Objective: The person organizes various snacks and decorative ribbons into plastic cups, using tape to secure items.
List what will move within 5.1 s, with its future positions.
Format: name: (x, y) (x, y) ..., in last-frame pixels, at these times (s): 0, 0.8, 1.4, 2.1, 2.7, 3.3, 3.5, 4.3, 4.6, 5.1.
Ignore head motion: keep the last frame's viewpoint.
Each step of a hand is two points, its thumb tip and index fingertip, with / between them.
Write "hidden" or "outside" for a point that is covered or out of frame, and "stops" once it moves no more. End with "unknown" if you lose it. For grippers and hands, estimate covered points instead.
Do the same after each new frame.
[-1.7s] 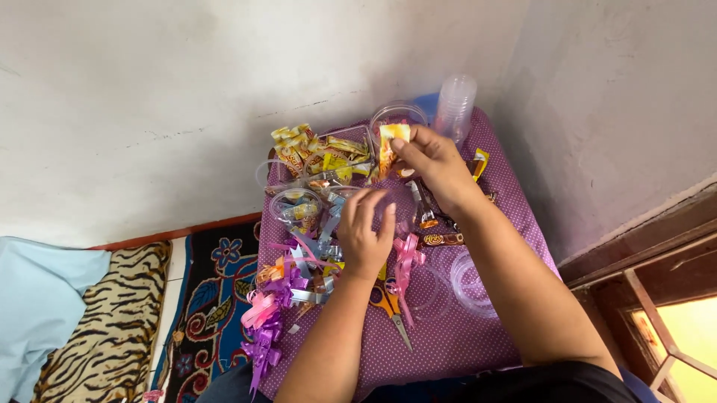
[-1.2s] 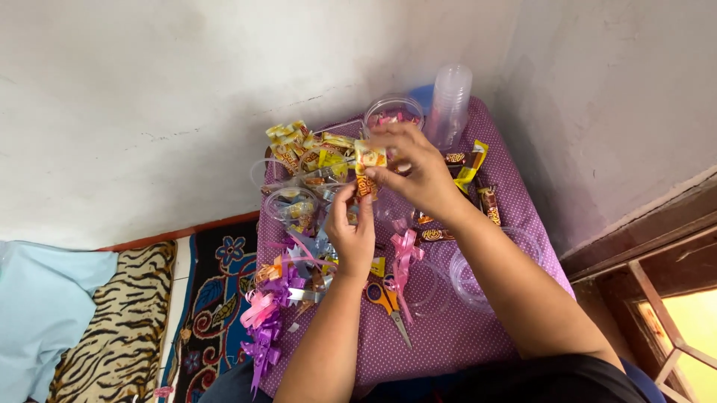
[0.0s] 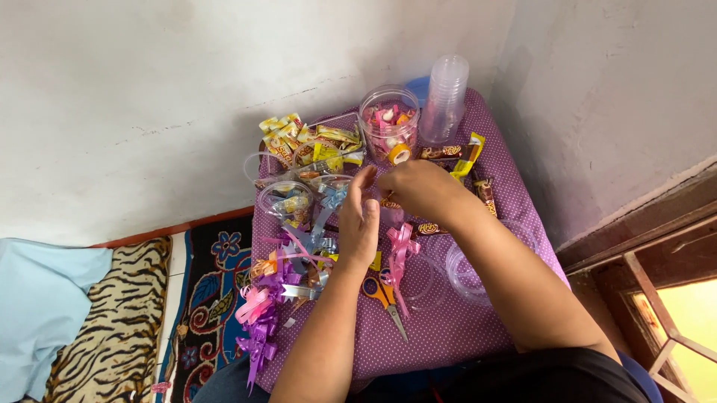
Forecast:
thin brown chocolate stick sachet: hidden hidden hidden hidden hidden (425, 182) (425, 182) (422, 171) (421, 167) (426, 162)
left hand: (372, 202)/(370, 167) (409, 231)/(377, 170) (412, 221)/(397, 198) (410, 219)/(395, 196) stops
right hand: (396, 198)/(388, 199) (404, 194)/(398, 203) (402, 194)/(391, 203) (403, 194)/(389, 204) (398, 196)/(391, 201) (439, 159)/(444, 159) (441, 171)/(441, 171) (428, 182)/(421, 168) (429, 179)/(424, 161) (435, 149)/(423, 146)

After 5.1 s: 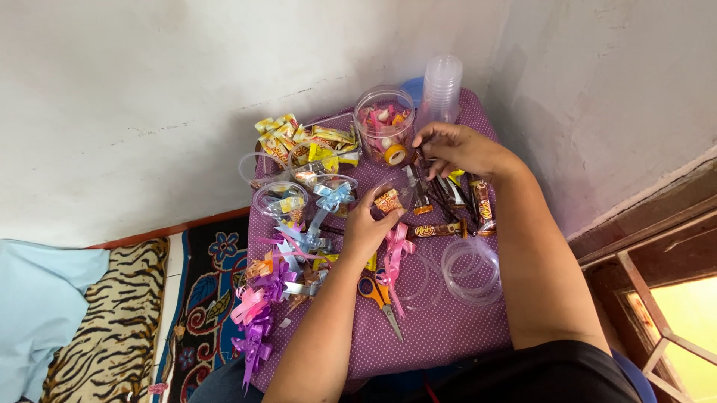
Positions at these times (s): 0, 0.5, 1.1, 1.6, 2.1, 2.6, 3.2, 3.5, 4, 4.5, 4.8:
thin brown chocolate stick sachet: (421, 160) (426, 158) (401, 163) (399, 182) (399, 190) hidden hidden hidden hidden hidden hidden
pink wrapped candy: hidden hidden hidden hidden hidden hidden hidden hidden hidden (379, 98) (387, 149)
right hand: (431, 148)/(419, 144) (426, 146)/(414, 146) (405, 171)/(394, 160) (404, 181)/(396, 175) (407, 185)/(400, 183) (399, 181)/(402, 183) (410, 127)/(410, 118) (388, 106)/(385, 102) (383, 121)/(377, 121) (375, 105)/(373, 99) (397, 149)/(389, 142)

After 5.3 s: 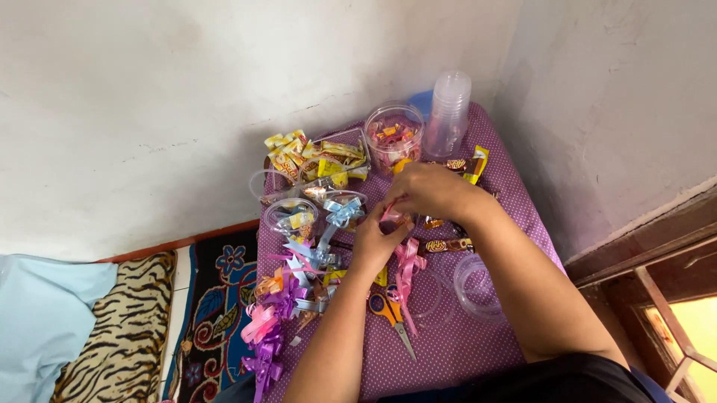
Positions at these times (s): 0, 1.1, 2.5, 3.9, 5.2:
pink wrapped candy: (392, 214) (400, 212) (403, 218) (406, 218) (408, 213)
clear plastic cup lid: hidden hidden (485, 283) (474, 269) (398, 186)
left hand: (413, 228)/(397, 208) (413, 228)/(400, 209) (418, 229)/(398, 199) (418, 226)/(396, 189) (415, 219)/(395, 187)
right hand: (397, 211)/(389, 207) (389, 216)/(389, 219) (451, 156)/(456, 152) (458, 255)/(450, 254) (414, 183)/(410, 176)

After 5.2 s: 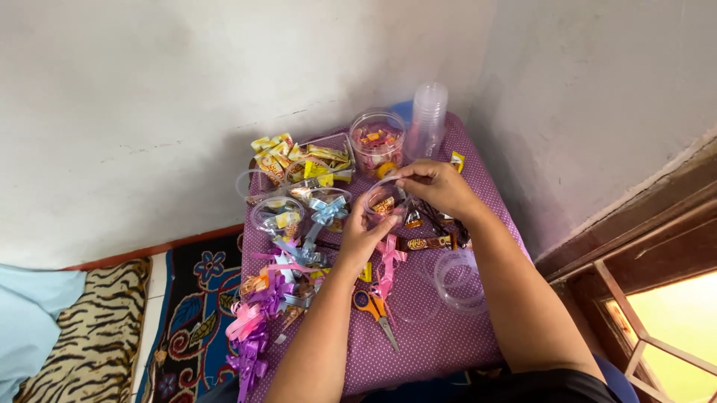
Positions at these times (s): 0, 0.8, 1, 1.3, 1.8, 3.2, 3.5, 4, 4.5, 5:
left hand: (401, 220)/(382, 190) (387, 211)/(384, 200) (387, 211)/(384, 200) (386, 212)/(384, 201) (379, 213)/(383, 200) (377, 215)/(381, 203) (378, 213)/(382, 200) (381, 216)/(382, 201) (389, 214)/(382, 200) (385, 215)/(385, 210)
right hand: (401, 186)/(397, 179) (395, 192)/(389, 186) (394, 203)/(388, 187) (396, 212)/(389, 199) (393, 209)/(390, 200) stops

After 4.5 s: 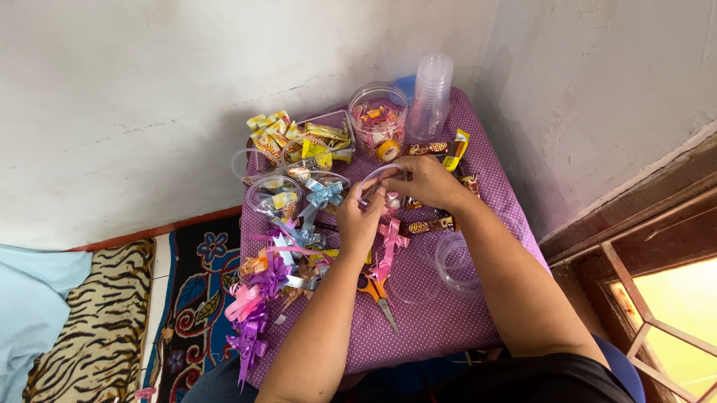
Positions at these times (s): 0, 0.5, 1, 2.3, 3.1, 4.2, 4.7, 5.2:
left hand: (387, 195)/(380, 181) (383, 196)/(383, 191) stops
right hand: (387, 190)/(386, 183) (387, 190)/(387, 186) (391, 195)/(392, 187) (387, 198)/(380, 186) (390, 197)/(390, 186) (396, 190)/(395, 186) (393, 191)/(394, 187) (402, 187)/(397, 180)

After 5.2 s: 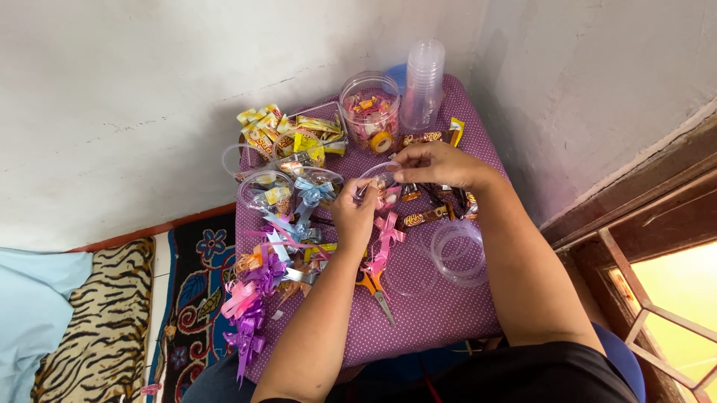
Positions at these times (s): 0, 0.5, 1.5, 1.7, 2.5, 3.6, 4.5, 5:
right hand: (396, 178)/(392, 171) (387, 184)/(390, 179) (391, 183)/(392, 178) (390, 183)/(392, 178) (411, 144)/(408, 139) (389, 121)/(385, 107) (389, 129)/(390, 125) (395, 140)/(395, 135)

